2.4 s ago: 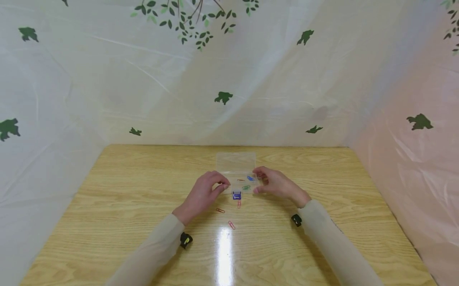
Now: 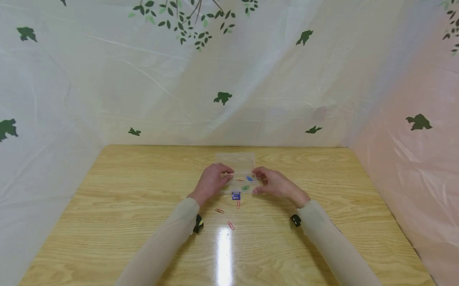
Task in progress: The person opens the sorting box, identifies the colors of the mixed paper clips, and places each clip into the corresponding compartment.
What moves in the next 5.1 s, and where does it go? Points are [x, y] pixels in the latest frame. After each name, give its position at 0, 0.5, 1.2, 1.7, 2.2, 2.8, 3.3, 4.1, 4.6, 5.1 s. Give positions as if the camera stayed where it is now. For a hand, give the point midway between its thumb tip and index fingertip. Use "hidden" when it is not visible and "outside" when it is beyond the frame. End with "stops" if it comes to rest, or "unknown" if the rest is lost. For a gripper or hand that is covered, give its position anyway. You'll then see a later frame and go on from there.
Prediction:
left hand: [234, 175] [231, 178] [230, 191] [223, 200] [219, 202] [219, 203] [221, 206] [222, 211] stops

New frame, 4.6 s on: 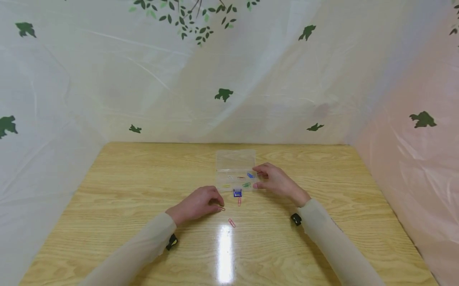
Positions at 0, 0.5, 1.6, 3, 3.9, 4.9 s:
red paper clip: [221, 208] [221, 209] [216, 187] [230, 170] [236, 173] [239, 176]
left hand: [223, 208] [222, 210] [221, 189] [238, 173] [242, 175] [241, 183]

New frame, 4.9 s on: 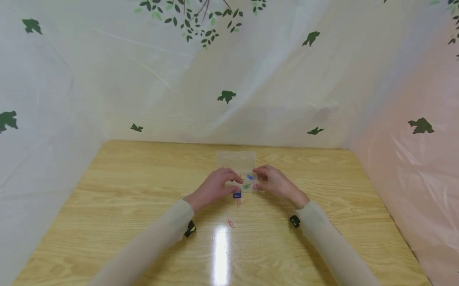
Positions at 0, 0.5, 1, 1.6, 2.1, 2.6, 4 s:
pink paper clip: [231, 224] [231, 224] [231, 224] [231, 224] [233, 228] [233, 228] [221, 205]
left hand: [242, 186] [240, 206] [239, 222] [236, 225] [237, 227] [234, 228] [231, 210]

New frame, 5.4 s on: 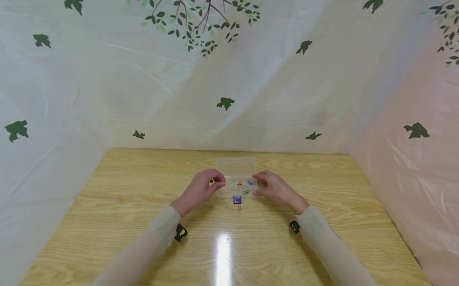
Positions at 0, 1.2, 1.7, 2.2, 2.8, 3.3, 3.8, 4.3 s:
left hand: [226, 184] [223, 179] [223, 182] [226, 180] [240, 198] [237, 211] [235, 214] [233, 214]

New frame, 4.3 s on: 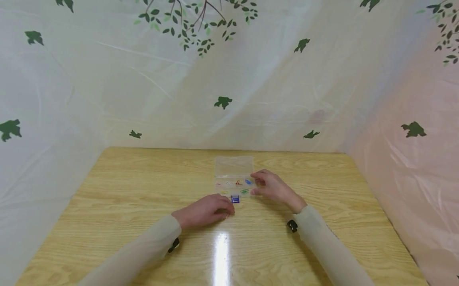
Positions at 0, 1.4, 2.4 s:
pink paper clip: [231, 214] [217, 199] [213, 177]
left hand: [231, 215] [222, 203] [219, 179]

